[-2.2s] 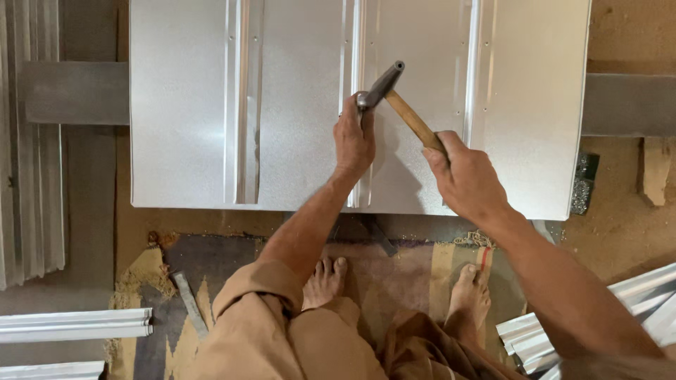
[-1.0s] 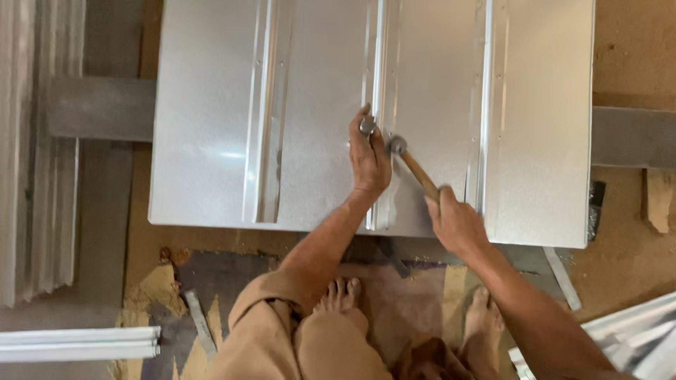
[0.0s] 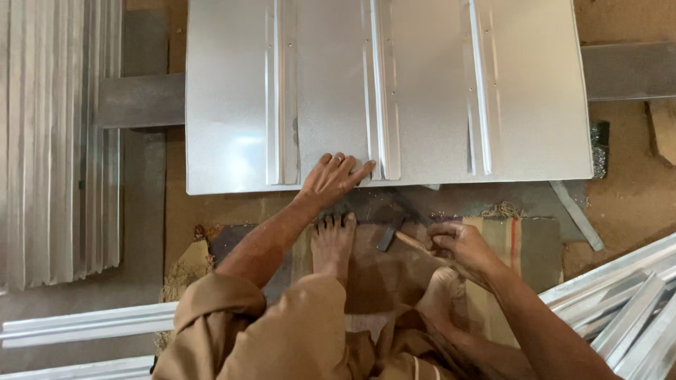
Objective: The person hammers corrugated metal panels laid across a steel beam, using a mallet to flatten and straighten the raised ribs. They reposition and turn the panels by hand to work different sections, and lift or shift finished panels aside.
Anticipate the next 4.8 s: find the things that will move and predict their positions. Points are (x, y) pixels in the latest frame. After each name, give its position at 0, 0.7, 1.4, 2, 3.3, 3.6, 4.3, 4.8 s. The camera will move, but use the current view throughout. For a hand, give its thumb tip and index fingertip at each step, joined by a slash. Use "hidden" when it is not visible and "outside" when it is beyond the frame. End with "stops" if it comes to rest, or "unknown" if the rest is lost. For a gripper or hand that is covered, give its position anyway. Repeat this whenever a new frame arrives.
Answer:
wooden-handled hammer: (428, 251) (428, 251) (451, 261) (419, 105) (544, 57) (438, 154) (474, 276) (474, 276)
short steel punch: (392, 142) (432, 87) (388, 210) (335, 135) (410, 195) (372, 187) hidden hidden
sheet metal panel with three ribs: (380, 63) (414, 15) (395, 85) (390, 81) (390, 81) (390, 81) (417, 61) (423, 46)
left hand: (348, 178)/(372, 159) (399, 53)/(408, 41) (366, 199)/(387, 179) (340, 118)/(345, 132) (393, 195)/(406, 180) (373, 187)/(373, 175) (326, 185)/(343, 167) (344, 134)/(343, 132)
right hand: (436, 237)/(428, 231) (392, 113)/(396, 102) (495, 280)/(489, 266) (457, 163)/(467, 156) (556, 136)/(539, 118) (466, 204)/(479, 207) (496, 273)/(488, 273) (413, 207)/(410, 208)

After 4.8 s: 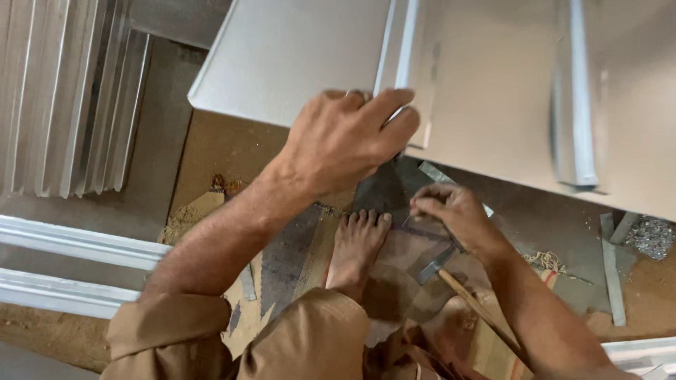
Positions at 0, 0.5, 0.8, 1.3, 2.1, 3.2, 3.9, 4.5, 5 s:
wooden-handled hammer: (470, 302) (470, 302) (470, 302) (463, 259) (467, 110) (434, 113) (463, 292) stops
short steel punch: hidden (493, 61) (388, 185) (373, 179) (369, 49) (375, 62) (398, 74) (452, 102) (473, 98)
sheet metal panel with three ribs: (539, 63) (555, 48) (526, 74) (515, 81) (515, 81) (515, 81) (512, 74) (531, 57) (532, 57)
left hand: (393, 115)/(393, 112) (416, 24)/outside (377, 162)/(394, 127) (360, 167)/(376, 139) (377, 43)/(375, 35) (378, 71)/(374, 51) (347, 156)/(361, 144) (429, 66)/(434, 56) (420, 82)/(433, 67)
right hand: (421, 201)/(418, 200) (418, 72)/(421, 73) (458, 234)/(479, 235) (480, 286)/(497, 288) (477, 145)/(495, 160) (456, 151)/(464, 154) (466, 260)/(460, 252) (422, 144)/(420, 141) (415, 108)/(427, 94)

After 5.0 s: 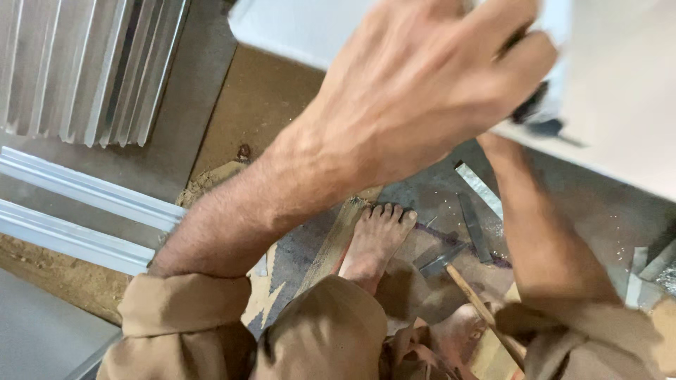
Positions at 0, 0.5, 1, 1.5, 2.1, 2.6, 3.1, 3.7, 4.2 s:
wooden-handled hammer: (474, 301) (475, 287) (476, 93) (646, 45) outside (517, 164) (428, 262) (381, 266) (381, 266)
short steel punch: (530, 103) (392, 173) (360, 102) (427, 39) (415, 144) (416, 182) (373, 97) (455, 141) (465, 134)
sheet metal panel with three ribs: (613, 69) (587, 100) (576, 98) (576, 98) (576, 98) (580, 72) outside outside outside
left hand: (475, 77)/(494, 62) (379, 158)/(401, 139) (386, 96)/(378, 103) (436, 50)/(435, 32) (409, 136)/(417, 121) (411, 168)/(411, 163) (375, 112)/(370, 90) (455, 129)/(486, 130) (457, 127)/(500, 124)
right hand: (451, 100)/(466, 87) (495, 321)/(505, 317) (485, 147)/(494, 144) (548, 129)/(556, 132) (592, 135)/(581, 151) (508, 208)/(520, 222) (427, 281)/(430, 289) (465, 240)/(457, 241) (493, 202)/(493, 196)

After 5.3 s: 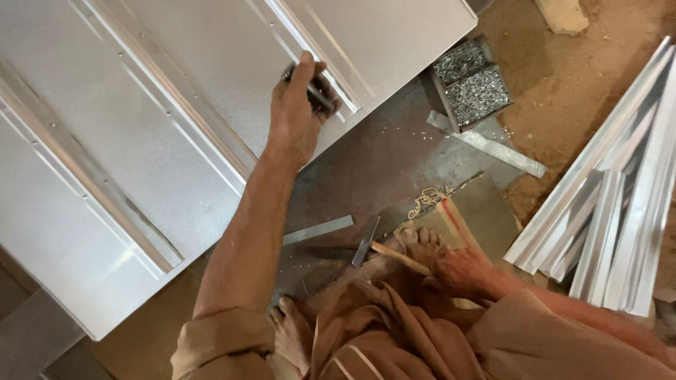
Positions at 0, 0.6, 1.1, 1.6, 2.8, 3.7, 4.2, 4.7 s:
wooden-handled hammer: (407, 262) (640, 145) (645, 139) (657, 116) (427, 201) stops
short steel punch: (308, 90) (395, 70) (356, 45) (366, 45) (328, 72) (252, 114) (282, 144) (284, 146)
sheet metal panel with three ribs: (169, 95) (169, 95) (169, 95) (169, 95) (169, 95) (218, 71) (256, 104) (271, 122)
left hand: (326, 67)/(332, 79) (403, 83)/(401, 64) (352, 47)/(357, 35) (363, 42)/(367, 34) (330, 64)/(334, 64) (269, 136)/(246, 112) (275, 152)/(268, 135) (280, 156)/(270, 138)
right hand: (424, 270)/(438, 265) (587, 152)/(586, 144) (663, 141)/(650, 134) outside (534, 95)/(531, 87) (591, 69)/(581, 67) (347, 128)/(345, 122) (367, 118)/(367, 117)

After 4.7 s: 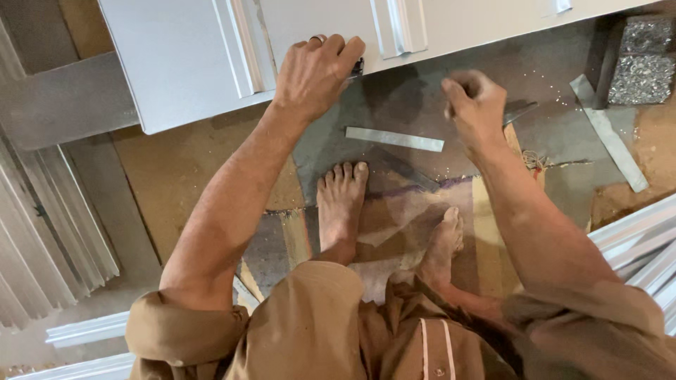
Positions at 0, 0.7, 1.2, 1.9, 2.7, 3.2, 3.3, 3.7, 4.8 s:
wooden-handled hammer: (514, 148) (571, 94) (497, 74) (487, 132) (443, 210) (443, 210) (443, 210) (443, 210) (462, 189)
short steel punch: (357, 68) (423, 7) (432, 20) outside (337, 65) (333, 66) (330, 60) (323, 47) (403, 11)
sheet metal panel with three ribs: (386, 21) outside outside outside (380, 37) (375, 45) (371, 41) (359, 33) outside
left hand: (346, 76)/(350, 50) (428, 23)/outside (434, 30)/(438, 5) outside (320, 59)/(328, 46) (331, 80)/(327, 42) (325, 77)/(322, 40) (323, 62)/(322, 19) (413, 23)/(405, 9)
right hand: (446, 82)/(445, 82) (576, 149)/(607, 143) (513, 109)/(539, 114) (489, 170)/(496, 176) (432, 137)/(435, 139) (413, 84)/(412, 86) (404, 66)/(406, 72) (399, 52)/(399, 49) (479, 214)/(509, 209)

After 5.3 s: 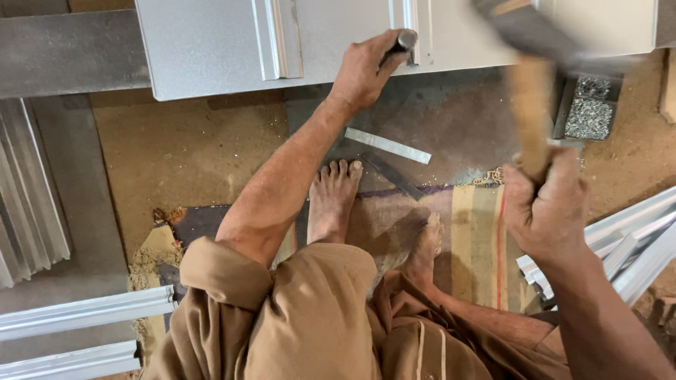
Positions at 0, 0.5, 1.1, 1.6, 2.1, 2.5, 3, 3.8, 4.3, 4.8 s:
wooden-handled hammer: (533, 111) (450, 187) (423, 211) (435, 228) stops
short steel punch: (400, 44) (352, 17) (258, 126) (244, 97) (284, 102) (285, 102) (284, 98) (282, 101) (288, 94) (294, 98)
sheet metal panel with three ribs: (401, 21) (401, 21) (401, 21) outside (468, 16) (452, 40) (448, 42) (461, 45) (441, 41) (443, 43)
left hand: (403, 54)/(403, 35) (352, 7)/outside (256, 100)/(268, 115) (260, 82)/(266, 96) (301, 83)/(305, 103) (303, 85)/(308, 101) (303, 78)/(308, 90) (298, 84)/(302, 96) (310, 73)/(315, 82) (319, 77)/(325, 86)
right hand: (517, 171)/(532, 165) (667, 151)/(653, 140) (441, 230)/(443, 229) (461, 196)/(454, 193) (426, 157)/(417, 152) (409, 156)/(402, 151) (391, 134)/(391, 129) (471, 155)/(474, 158) (385, 106)/(384, 102) (372, 75)/(369, 84)

